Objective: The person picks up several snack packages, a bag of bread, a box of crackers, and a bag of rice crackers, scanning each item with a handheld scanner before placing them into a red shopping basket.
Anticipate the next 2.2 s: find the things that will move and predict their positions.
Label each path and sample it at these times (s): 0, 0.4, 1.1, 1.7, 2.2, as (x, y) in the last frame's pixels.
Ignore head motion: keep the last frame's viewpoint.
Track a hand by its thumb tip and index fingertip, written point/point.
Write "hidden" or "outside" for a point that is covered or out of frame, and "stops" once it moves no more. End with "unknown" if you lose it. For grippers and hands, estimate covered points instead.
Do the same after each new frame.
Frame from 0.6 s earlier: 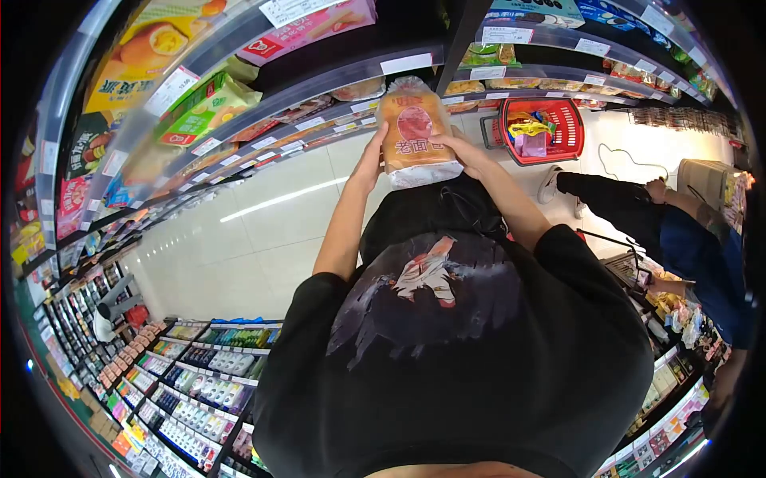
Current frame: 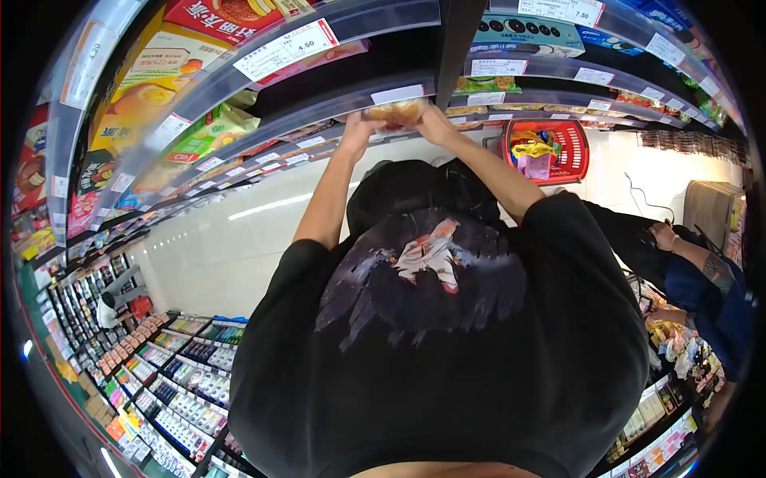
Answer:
left hand: (384, 123)/(381, 104) (385, 92)/(382, 89) (382, 173)/(380, 181) (359, 264)/(357, 265) (380, 288)/(376, 289)
right hand: (410, 126)/(406, 109) (405, 107)/(412, 98) (447, 185)/(458, 187) (485, 158)/(501, 158) (486, 173)/(496, 173)

